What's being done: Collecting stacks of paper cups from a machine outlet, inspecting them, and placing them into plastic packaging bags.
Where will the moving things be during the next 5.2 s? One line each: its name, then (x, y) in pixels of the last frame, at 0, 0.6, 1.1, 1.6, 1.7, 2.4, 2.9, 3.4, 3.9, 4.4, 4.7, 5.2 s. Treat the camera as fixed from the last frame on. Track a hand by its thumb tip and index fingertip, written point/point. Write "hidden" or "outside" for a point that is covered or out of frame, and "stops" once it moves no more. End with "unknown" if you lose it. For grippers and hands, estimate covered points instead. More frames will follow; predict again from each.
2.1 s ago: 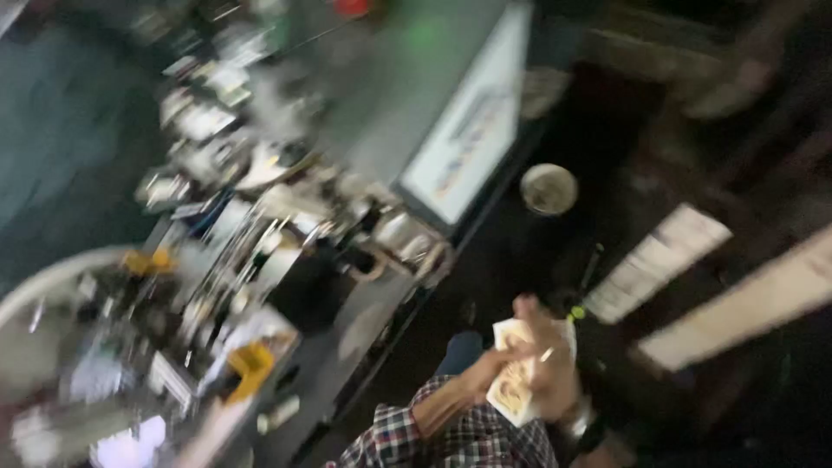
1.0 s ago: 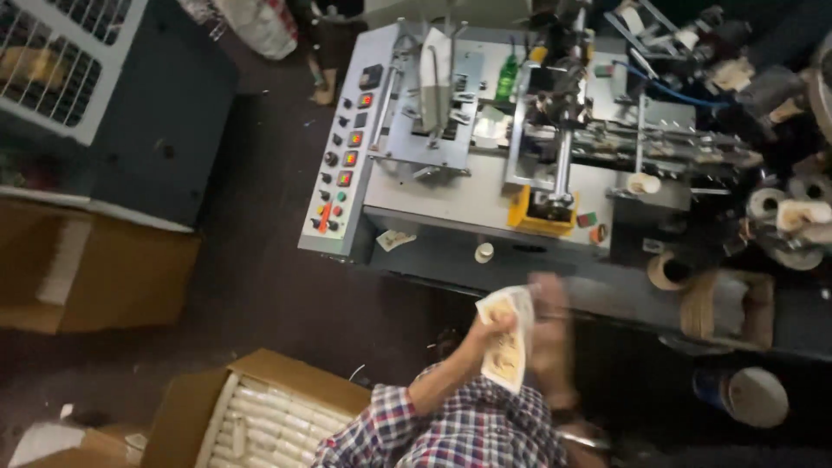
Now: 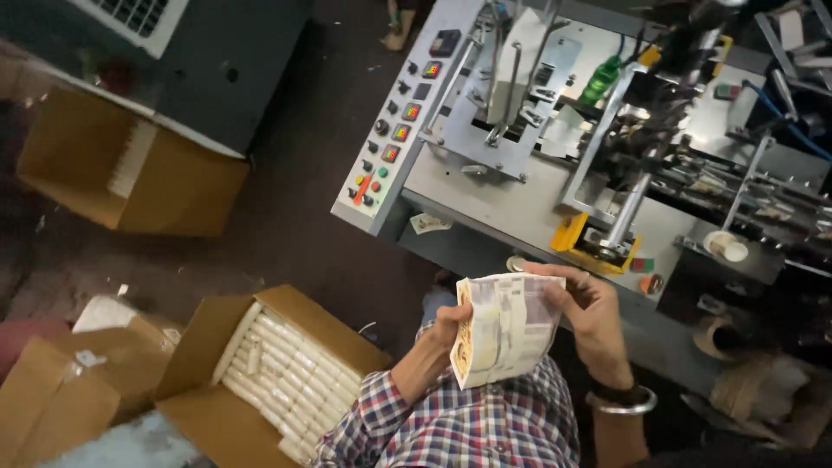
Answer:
stack of printed paper cup blanks: (504, 328) (450, 258) (441, 229) (457, 236) (471, 238) (532, 230) (538, 212) (537, 206) (537, 206) (530, 184) (528, 171) (528, 171)
left hand: (465, 308)/(506, 302) (409, 226)/(464, 229) (454, 213)/(480, 226) (470, 216)/(490, 208) (477, 208)/(495, 183) (545, 215)/(536, 204) (512, 210)/(520, 216) (456, 189)/(459, 186) (446, 187)/(449, 177) (440, 191)/(441, 158) (459, 195)/(466, 165) (467, 194)/(466, 184)
right hand: (547, 286)/(536, 270) (498, 203)/(485, 194) (434, 173)/(478, 139) (535, 173)/(529, 155) (530, 214)/(505, 201) (518, 229)/(547, 223) (521, 215)/(551, 203) (457, 216)/(473, 201) (448, 214)/(462, 206) (511, 211)/(536, 195) (524, 211)/(555, 201) (464, 218)/(477, 205)

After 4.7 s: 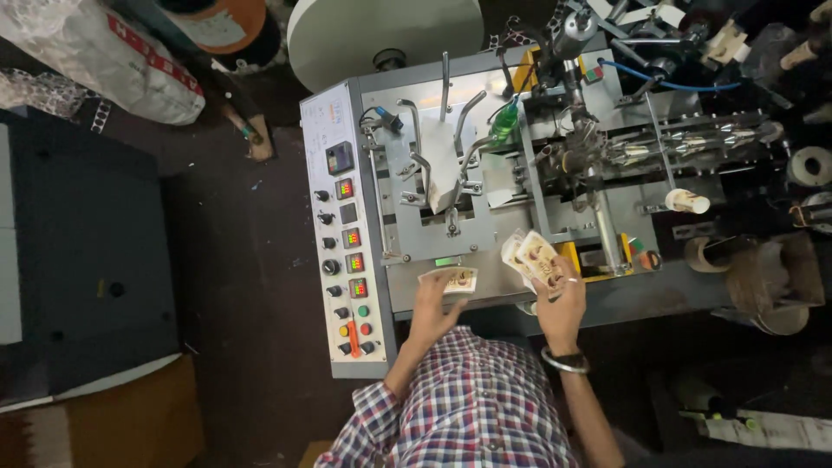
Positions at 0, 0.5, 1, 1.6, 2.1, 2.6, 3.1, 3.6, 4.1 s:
stack of printed paper cup blanks: (523, 257) (523, 257) (523, 257) (535, 265) stops
left hand: (464, 301)/(453, 270) (480, 304)/(473, 296) (448, 305)/(432, 277) (437, 303)/(423, 270) (478, 307)/(478, 288) (460, 309)/(454, 297) (441, 301)/(424, 270) (478, 314)/(463, 269) (475, 322)/(466, 299)
right hand: (534, 282)/(555, 259) (487, 322)/(486, 299) (467, 307)/(468, 283) (532, 286)/(552, 262) (485, 328)/(483, 298) (465, 333)/(470, 317) (491, 291)/(508, 261) (508, 301)/(521, 286) (474, 349)/(474, 317)

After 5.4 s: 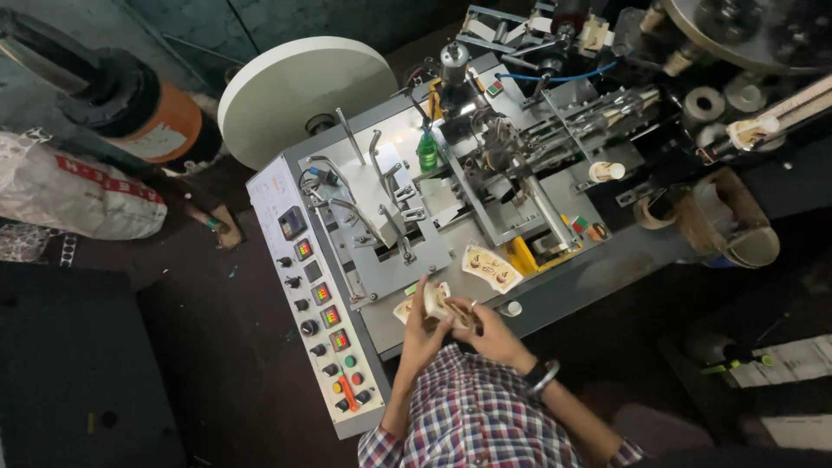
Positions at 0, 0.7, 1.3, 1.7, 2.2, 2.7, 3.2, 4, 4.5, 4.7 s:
left hand: (452, 317)/(424, 278) (436, 338)/(429, 323) (412, 332)/(391, 307) (415, 328)/(392, 302) (448, 332)/(432, 294) (447, 337)/(431, 312) (420, 330)/(396, 302) (440, 325)/(409, 291) (440, 319)/(434, 309) (440, 327)/(428, 308)
right hand: (455, 325)/(456, 293) (451, 362)/(449, 342) (444, 311)/(446, 273) (490, 286)/(496, 260) (456, 342)/(447, 313) (453, 363)/(449, 330) (445, 313)/(429, 290) (478, 293)/(484, 265) (453, 339)/(447, 310) (452, 357)/(444, 322)

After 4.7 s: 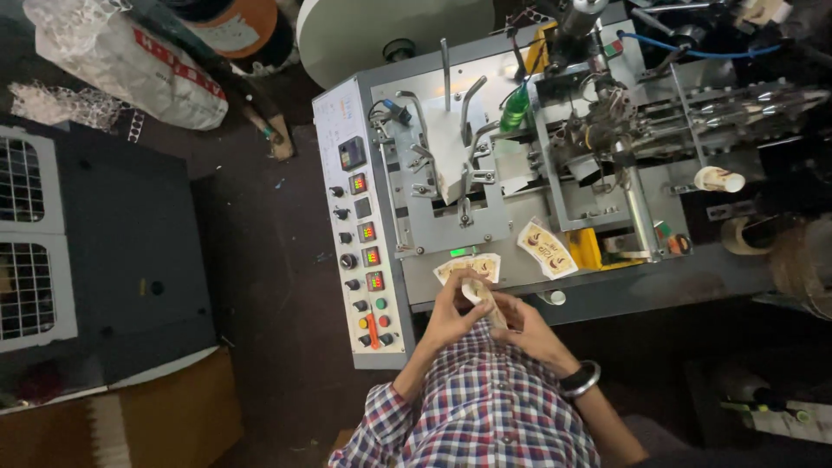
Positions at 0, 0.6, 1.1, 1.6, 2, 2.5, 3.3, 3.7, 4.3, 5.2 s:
left hand: (489, 303)/(481, 280) (451, 292)/(438, 262) (456, 295)/(433, 261) (477, 297)/(461, 260) (494, 297)/(494, 278) (479, 305)/(474, 291) (452, 292)/(434, 261) (463, 296)/(441, 260) (498, 310)/(489, 261) (476, 318)/(467, 281)
right hand: (490, 334)/(490, 296) (481, 285)/(477, 249) (516, 267)/(541, 241) (539, 270)/(560, 246) (504, 315)/(502, 286) (489, 332)/(494, 318) (538, 269)/(553, 248) (551, 263)/(574, 244) (494, 346)/(498, 301) (491, 323)/(501, 302)

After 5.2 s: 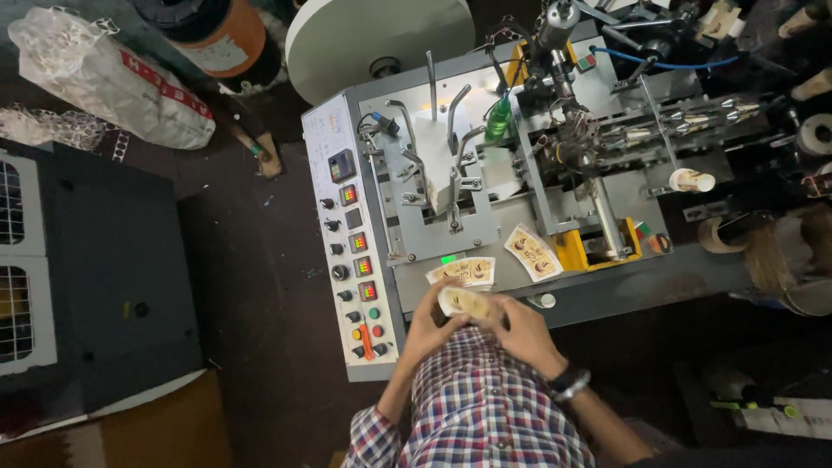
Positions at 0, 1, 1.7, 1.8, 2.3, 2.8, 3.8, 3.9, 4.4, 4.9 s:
stack of printed paper cup blanks: (533, 254) (528, 248) (537, 252) (537, 252) (537, 252) (537, 252) (532, 263) (507, 279) (508, 316) (492, 316)
left hand: (469, 319)/(459, 283) (448, 297)/(427, 262) (492, 317)/(480, 268) (491, 322)/(476, 271) (482, 306)/(476, 300) (463, 313)/(452, 280) (462, 301)/(436, 264) (485, 312)/(462, 262) (519, 327)/(509, 269) (497, 308)/(487, 292)
right hand: (485, 325)/(493, 304) (526, 269)/(542, 246) (489, 357)/(489, 314) (483, 359)/(488, 315) (487, 334)/(487, 306) (476, 325)/(484, 293) (530, 291)/(535, 272) (515, 310)/(519, 282) (507, 356)/(515, 313) (498, 341)/(500, 306)

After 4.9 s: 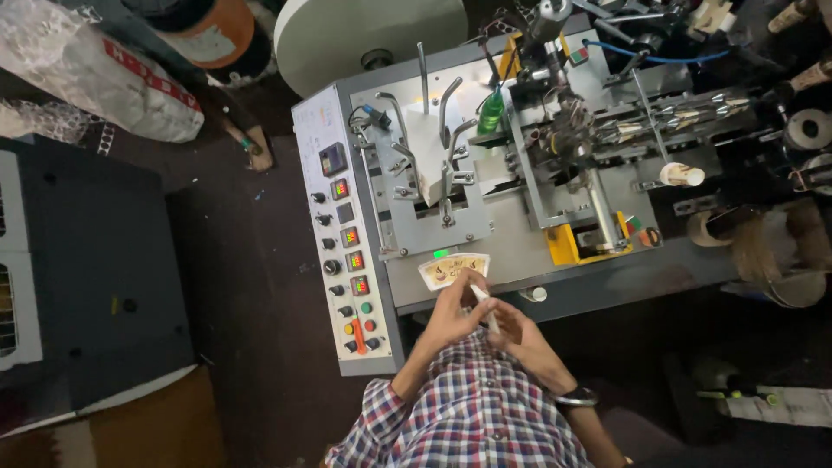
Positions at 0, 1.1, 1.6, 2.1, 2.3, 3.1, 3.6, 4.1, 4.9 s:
stack of printed paper cup blanks: (454, 269) (453, 275) (461, 280) (462, 283) (463, 286) (520, 265) (522, 268) (520, 266) (518, 262)
left hand: (491, 301)/(481, 286) (450, 294)/(426, 257) (457, 305)/(438, 258) (460, 313)/(439, 258) (458, 317)/(443, 260) (499, 292)/(508, 237) (513, 291)/(501, 236) (514, 289)/(510, 234) (511, 287)/(495, 230)
right hand: (492, 334)/(494, 300) (473, 284)/(468, 246) (472, 303)/(466, 255) (474, 314)/(463, 254) (476, 316)/(464, 254) (531, 296)/(530, 253) (523, 298)/(545, 251) (542, 273)/(574, 231) (537, 248)/(568, 221)

